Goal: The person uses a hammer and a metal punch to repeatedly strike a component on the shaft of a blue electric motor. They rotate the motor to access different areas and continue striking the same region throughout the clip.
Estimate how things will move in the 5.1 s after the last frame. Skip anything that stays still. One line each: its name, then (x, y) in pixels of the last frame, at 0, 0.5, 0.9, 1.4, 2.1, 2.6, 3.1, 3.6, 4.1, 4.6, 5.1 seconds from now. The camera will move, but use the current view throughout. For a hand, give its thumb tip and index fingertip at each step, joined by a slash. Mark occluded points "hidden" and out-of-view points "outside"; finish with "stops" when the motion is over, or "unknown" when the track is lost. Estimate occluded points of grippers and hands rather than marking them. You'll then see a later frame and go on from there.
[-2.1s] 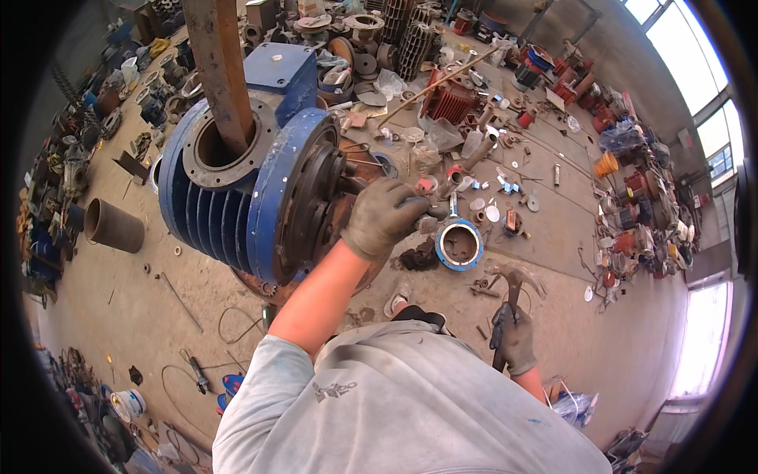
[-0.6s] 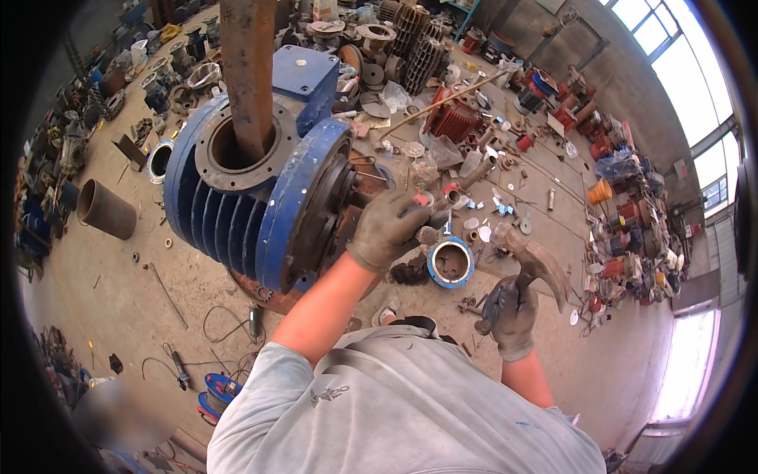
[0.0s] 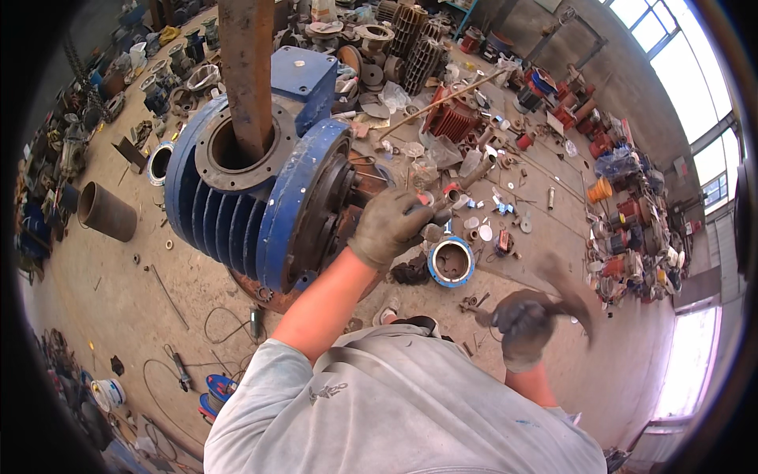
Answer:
claw hammer: (557, 308) (508, 292) (507, 280) (513, 243) (508, 244) (530, 192) (562, 157) (510, 162) (482, 164) (482, 163) (459, 136)
metal punch: (428, 230) (448, 235) (435, 211) (440, 199) (441, 182) (446, 173) (434, 155) (449, 153) (438, 145) (426, 140) (410, 133)
left hand: (423, 230)/(431, 213) (449, 229)/(447, 218) (429, 211)/(436, 195) (441, 193)/(433, 188) (437, 187)/(436, 172) (441, 174)/(435, 169) (431, 159)/(424, 153) (442, 151)/(437, 150) (430, 147)/(424, 142) (421, 141)/(417, 141) (420, 134)/(414, 133)
right hand: (517, 302)/(505, 308) (493, 299)/(484, 296) (498, 287)/(489, 294) (511, 260)/(502, 259) (504, 250)/(497, 251) (522, 198)/(513, 207) (541, 170)/(531, 182) (504, 168)/(501, 188) (481, 172)/(482, 186) (483, 170)/(482, 181) (467, 152)/(469, 163)

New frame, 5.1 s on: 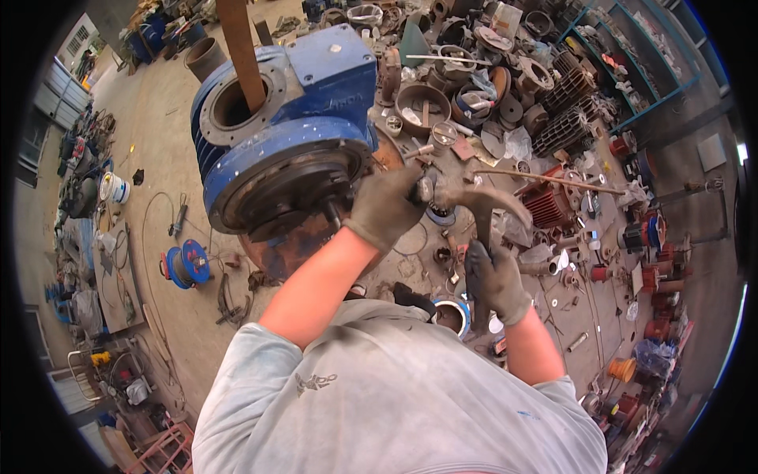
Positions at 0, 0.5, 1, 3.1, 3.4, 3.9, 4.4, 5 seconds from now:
claw hammer: (483, 230) (509, 269) (562, 243) (469, 318) (464, 342) (442, 356) (360, 380) (405, 388)
metal punch: (422, 188) (443, 204) (436, 194) (427, 317) (379, 295) (349, 296) (328, 293) (339, 289)
left hand: (432, 197)/(426, 192) (439, 203)/(434, 197) (432, 195)/(429, 186) (423, 322)/(432, 290) (386, 293)/(397, 282) (347, 293)/(355, 281) (334, 293)/(337, 279) (338, 287)/(344, 275)
right hand: (475, 253)/(472, 264) (501, 276)/(490, 288) (542, 246)/(525, 259) (473, 303)/(464, 316) (454, 345)/(442, 356) (428, 361)/(419, 366) (353, 372)/(359, 365) (390, 378)/(390, 381)

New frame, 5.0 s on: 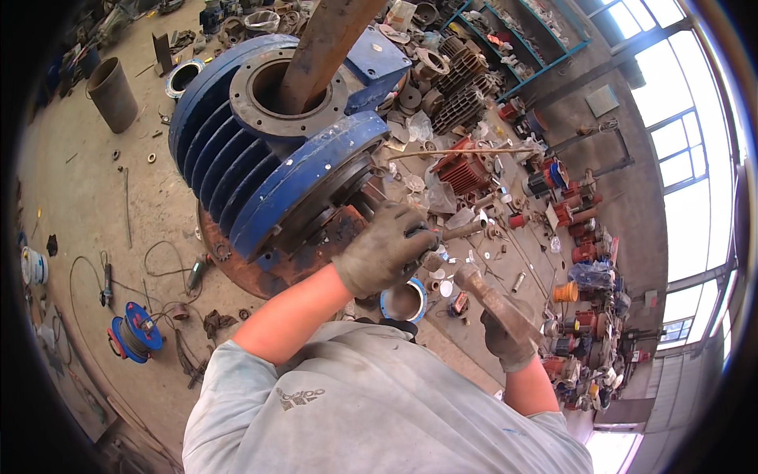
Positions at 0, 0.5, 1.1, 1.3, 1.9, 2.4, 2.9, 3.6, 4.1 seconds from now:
claw hammer: (502, 310) (497, 305) (585, 296) (592, 298) (505, 262) (566, 244) (582, 257) (553, 192) (569, 179)
metal punch: (428, 258) (431, 257) (431, 236) (431, 237) (439, 225) (449, 213) (453, 207) (449, 181) (450, 166)
left hand: (419, 260)/(436, 242) (425, 258)/(440, 240) (423, 239)/(434, 219) (425, 242)/(435, 219) (437, 229)/(444, 204) (437, 224)/(449, 200) (443, 220)/(447, 197) (446, 190)/(445, 178) (448, 166)/(446, 163)
right hand: (486, 312)/(486, 315) (481, 310)/(473, 303) (551, 289)/(543, 284) (547, 294)/(537, 294) (496, 272)/(492, 268) (526, 260)/(518, 240) (540, 248)/(527, 248) (533, 200)/(521, 208) (550, 178)/(539, 193)

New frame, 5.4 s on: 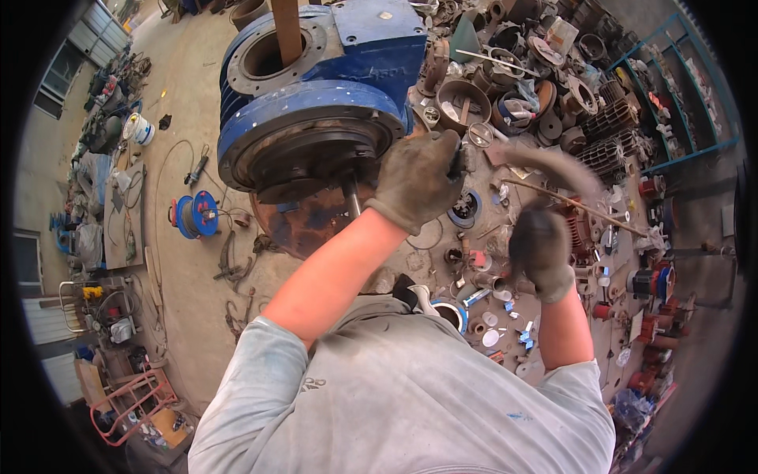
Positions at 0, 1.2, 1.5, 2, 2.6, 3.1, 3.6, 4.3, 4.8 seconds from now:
claw hammer: (545, 197) (617, 233) (538, 221) (646, 252) (542, 223) (544, 250) (512, 229) (513, 310) (397, 378)
metal punch: (458, 161) (451, 184) (455, 193) (451, 190) (460, 195) (449, 186) (451, 183) (376, 313) (310, 271)
left hand: (453, 165)/(450, 154) (446, 177)/(435, 171) (449, 185)/(440, 179) (447, 185)/(439, 175) (454, 188)/(446, 183) (445, 180)/(439, 172) (450, 185)/(442, 180) (384, 290)/(401, 286) (333, 266)/(334, 260)
right hand: (540, 214)/(530, 225) (595, 229)/(572, 240) (525, 228)/(515, 246) (646, 254)/(614, 249) (522, 239)/(513, 250) (534, 254)/(516, 268) (500, 248)/(493, 259) (491, 317)/(483, 317) (376, 381)/(371, 370)

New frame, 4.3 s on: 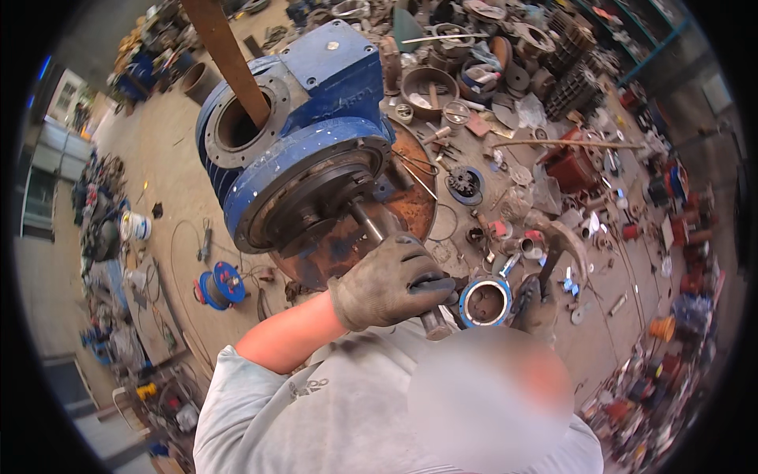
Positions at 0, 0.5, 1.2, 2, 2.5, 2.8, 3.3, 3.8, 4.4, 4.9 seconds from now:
claw hammer: (548, 267) (468, 368) (371, 464) outside (349, 456) (419, 405) (425, 390) (395, 370) (449, 423) (429, 374)
metal punch: (431, 319) (357, 303) (346, 290) (362, 289) (373, 283) (369, 323) (377, 279) (381, 279) (381, 274) (402, 271)
left hand: (431, 296)/(444, 287) (376, 291)/(375, 286) (369, 279)/(354, 275) (382, 273)/(368, 268) (391, 267)/(375, 260) (393, 305)/(380, 302) (396, 268)/(382, 258) (399, 269)/(380, 262) (397, 269)/(384, 252) (411, 254)/(401, 234)
right hand: (531, 280)/(524, 283) (450, 377)/(442, 369) (345, 399)/(348, 395) (347, 426)/(345, 426) (343, 407)/(344, 399) (398, 385)/(386, 391) (408, 382)/(396, 387) (385, 380)/(385, 378) (440, 420)/(427, 418) (409, 365)/(403, 373)

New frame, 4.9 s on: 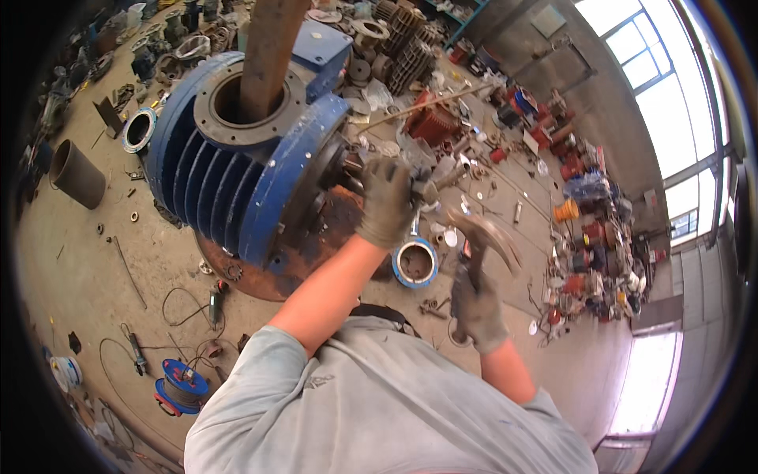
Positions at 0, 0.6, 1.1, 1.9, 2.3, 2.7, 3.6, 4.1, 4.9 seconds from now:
claw hammer: (476, 258) (547, 248) (485, 219) (663, 227) (517, 226) (500, 222) (468, 158) (479, 176) (480, 161)
metal punch: (420, 190) (421, 178) (421, 160) (424, 162) (438, 167) (428, 156) (418, 137) (422, 141) (430, 148)
left hand: (420, 175)/(410, 162) (417, 172)/(410, 160) (412, 168)/(412, 152) (410, 162)/(416, 145) (427, 166)/(425, 151) (416, 158)/(419, 142) (415, 138)/(411, 136) (414, 138)/(411, 135) (416, 146)/(417, 142)
right hand: (459, 264)/(456, 278) (539, 251)/(529, 264) (473, 238)/(467, 247) (645, 221)/(626, 238) (502, 231)/(500, 249) (490, 232)/(485, 241) (467, 174)/(464, 178) (475, 188)/(472, 194) (474, 176)/(470, 181)

